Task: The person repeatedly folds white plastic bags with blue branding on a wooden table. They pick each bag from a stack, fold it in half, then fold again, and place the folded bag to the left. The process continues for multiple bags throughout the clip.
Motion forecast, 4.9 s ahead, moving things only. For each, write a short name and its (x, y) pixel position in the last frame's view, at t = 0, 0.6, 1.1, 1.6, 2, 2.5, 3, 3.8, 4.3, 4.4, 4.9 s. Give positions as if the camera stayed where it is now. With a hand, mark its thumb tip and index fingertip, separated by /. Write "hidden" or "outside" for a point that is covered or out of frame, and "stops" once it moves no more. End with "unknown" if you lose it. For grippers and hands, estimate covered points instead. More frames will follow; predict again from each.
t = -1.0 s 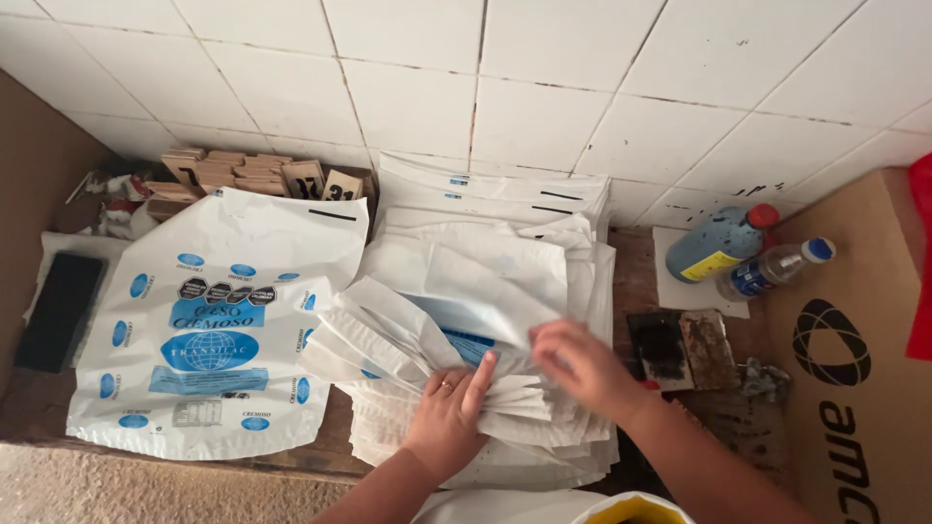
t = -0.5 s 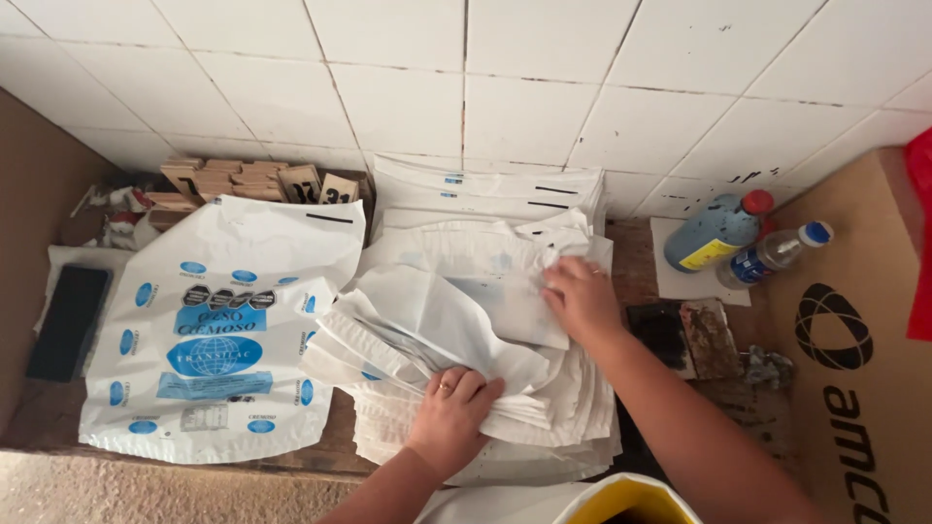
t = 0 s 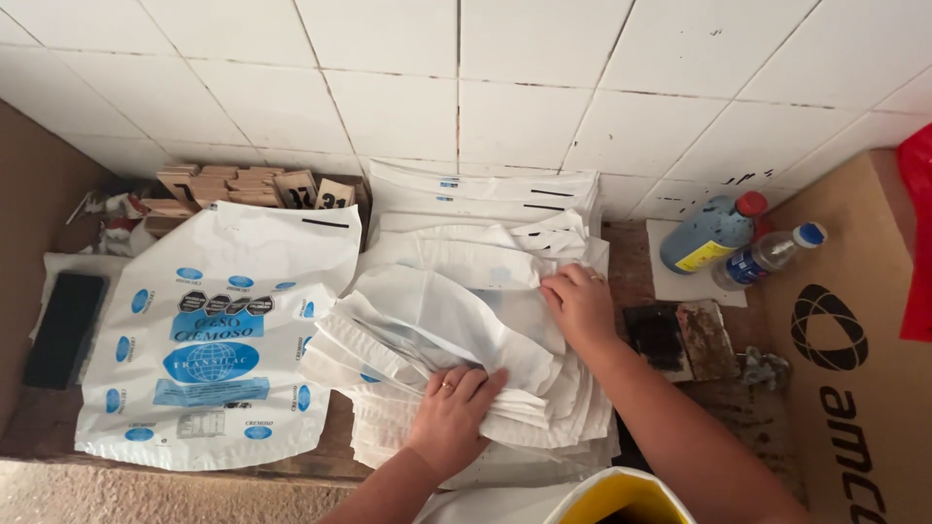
white plastic bag with blue branding: (449, 320) (418, 323) (409, 326) hidden hidden hidden hidden hidden hidden hidden hidden
white plastic bag with blue branding: (488, 284) (482, 298) (474, 291) (458, 302) (436, 310) (429, 310) (413, 313) (414, 314) hidden hidden hidden
white plastic bag with blue branding: hidden hidden hidden (487, 272) (487, 272) (487, 272) (486, 289) (477, 284) (473, 282) (460, 285) (442, 309)
left hand: (491, 424)/(503, 373) (490, 425)/(502, 360) (488, 416)/(500, 371) (493, 411)/(504, 379) (483, 406)/(507, 355) (482, 422)/(508, 353) (494, 408)/(496, 368) (477, 417)/(503, 357) (484, 413)/(492, 377) (486, 412)/(490, 368) (488, 407)/(497, 365)
right hand: (543, 289)/(545, 287) (529, 323)/(526, 309) (539, 294)/(545, 286) (526, 349)/(528, 325) (531, 368)/(529, 375) (518, 374)/(516, 377) (539, 312)/(545, 285) (524, 387)/(523, 391) (548, 283)/(552, 284) (556, 318)/(542, 311) (531, 391)/(494, 382)

